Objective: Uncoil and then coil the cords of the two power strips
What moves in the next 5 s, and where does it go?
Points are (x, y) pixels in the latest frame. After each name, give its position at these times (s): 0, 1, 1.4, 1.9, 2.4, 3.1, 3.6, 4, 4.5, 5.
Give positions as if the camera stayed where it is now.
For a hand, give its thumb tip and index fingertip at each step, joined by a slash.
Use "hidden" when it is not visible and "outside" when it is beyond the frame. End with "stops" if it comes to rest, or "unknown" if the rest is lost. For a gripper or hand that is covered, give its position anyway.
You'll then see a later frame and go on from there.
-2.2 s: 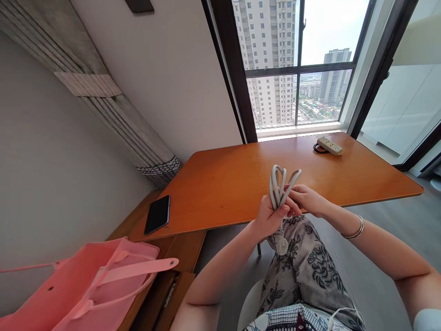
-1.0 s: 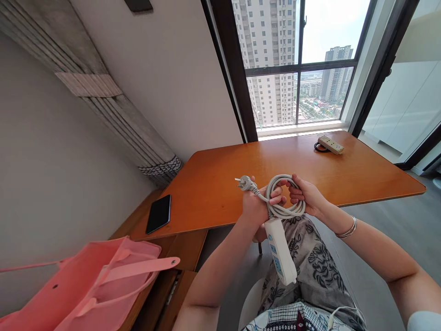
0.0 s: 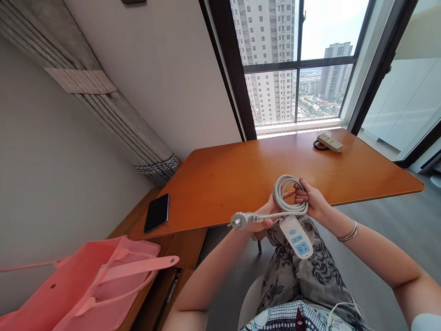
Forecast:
white power strip with blue sockets and white cord: (296, 237) (294, 227) (296, 218) (292, 180) (291, 181) (296, 181) (302, 178) (295, 186) (297, 182) (293, 182)
left hand: (274, 218)/(293, 191) (276, 177)/(271, 185) (286, 183)/(281, 195) (277, 181)/(278, 186) (285, 187)/(278, 188) (283, 187)/(286, 188) (278, 220)/(287, 197) (276, 172)/(287, 191) (282, 178)/(287, 190) (290, 180)/(288, 187)
right hand: (297, 173)/(297, 187) (297, 208)/(294, 205) (289, 219)/(284, 209) (294, 183)/(292, 173) (298, 184)/(292, 186) (297, 184)/(293, 183) (305, 181)/(300, 178) (299, 189)/(293, 183) (301, 180)/(294, 183) (296, 180)/(293, 178)

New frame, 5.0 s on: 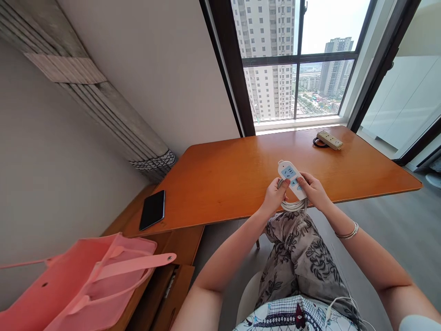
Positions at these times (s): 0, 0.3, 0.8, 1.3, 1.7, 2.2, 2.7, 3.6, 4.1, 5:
white power strip with blue sockets and white cord: (293, 179) (290, 175) (324, 163) (341, 154) stops
left hand: (290, 178)/(287, 185) (287, 175)/(284, 182) (291, 187)/(289, 181) (275, 186)/(277, 184) (277, 188)/(278, 187) (278, 188)/(279, 188) (276, 186)/(278, 185) (277, 188)/(278, 187) (267, 169)/(268, 169) (261, 169)/(262, 168)
right hand: (296, 178)/(292, 176) (302, 179)/(298, 176) (332, 159)/(332, 168) (348, 150)/(349, 154) (351, 153)/(351, 156) (346, 151)/(346, 142) (285, 170)/(281, 166) (289, 169)/(287, 169) stops

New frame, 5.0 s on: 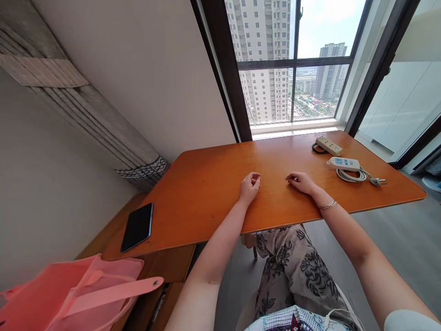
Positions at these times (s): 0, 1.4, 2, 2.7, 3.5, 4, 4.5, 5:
white power strip with blue sockets and white cord: (345, 163) (345, 163) (345, 163) (344, 162) (326, 148) (295, 151) (296, 155) (356, 155)
left hand: (259, 178)/(260, 176) (260, 180)/(261, 179) (259, 179)/(261, 177) (260, 179)/(262, 178) (261, 180)/(262, 179) (266, 182)/(265, 171) (259, 176)/(256, 174) (224, 169)/(231, 175)
right hand: (289, 180)/(285, 181) (289, 181)/(285, 182) (290, 178)/(286, 176) (347, 169)/(350, 156) (320, 161)/(329, 152) (286, 163)/(296, 158) (287, 168)/(295, 160) (350, 160)/(356, 162)

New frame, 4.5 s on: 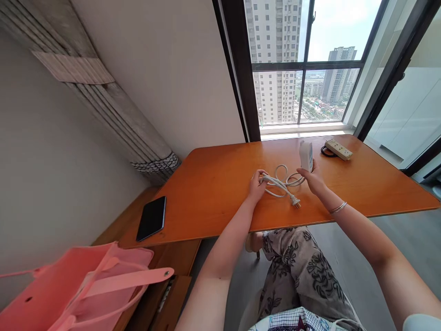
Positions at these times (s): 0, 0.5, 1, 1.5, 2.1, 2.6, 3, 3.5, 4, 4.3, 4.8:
white power strip with blue sockets and white cord: (307, 156) (368, 159) (384, 172) (386, 172) (383, 173) (381, 172) (379, 172) (380, 171) (379, 171) (379, 171) (386, 170)
left hand: (269, 176)/(266, 174) (235, 168)/(241, 174) (218, 176)/(224, 177) (223, 166)/(214, 164) (193, 151)/(190, 151) (199, 160)/(190, 160) (243, 172)/(245, 164) (255, 174)/(257, 172) (178, 163)/(179, 158) (208, 169)/(208, 158) (227, 175)/(223, 179)
right hand: (297, 169)/(305, 161) (360, 164)/(366, 167) (370, 173)/(393, 172) (379, 170)/(392, 170) (377, 172)/(388, 172) (375, 172)/(386, 173) (375, 172)/(386, 173) (376, 172)/(387, 173) (376, 172)/(386, 173) (376, 172)/(388, 172) (383, 174)/(391, 172)

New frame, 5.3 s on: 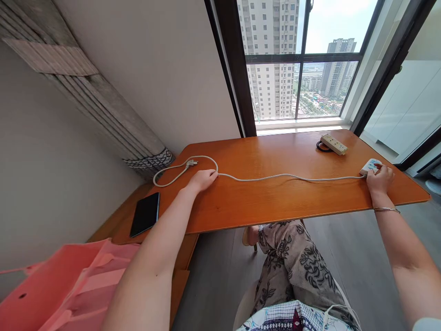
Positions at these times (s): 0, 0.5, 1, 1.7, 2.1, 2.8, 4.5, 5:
cream power strip with black cord: (334, 143) (334, 143) (334, 143) (330, 147) (321, 141) (307, 134) (399, 175) (395, 177)
left hand: (218, 174)/(217, 180) (225, 178)/(221, 183) (256, 182)/(259, 175) (257, 182)/(260, 178) (257, 182)/(259, 178) (264, 180)/(264, 165) (246, 177)/(244, 178) (251, 187)/(250, 185)
right hand: (369, 170)/(372, 166) (357, 168)/(355, 167) (333, 155)/(342, 149) (329, 155)/(342, 150) (325, 143)/(329, 146) (328, 145)/(314, 147) unknown

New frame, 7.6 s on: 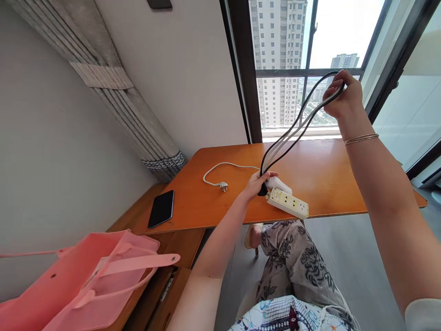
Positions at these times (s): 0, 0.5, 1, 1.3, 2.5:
white power strip with blue sockets and white cord: (279, 186) (277, 190) (264, 184) (261, 178) (280, 193)
cream power strip with black cord: (288, 203) (283, 209) (257, 211) (258, 202) (275, 212)
left hand: (271, 172)/(276, 177) (270, 172)/(266, 181) (250, 159)/(249, 168) (251, 156)/(251, 163) (287, 184)/(286, 172)
right hand: (328, 59)/(337, 81) (344, 82)/(323, 98) (321, 165)/(322, 166) (331, 157)/(333, 157) (277, 127)/(279, 124)

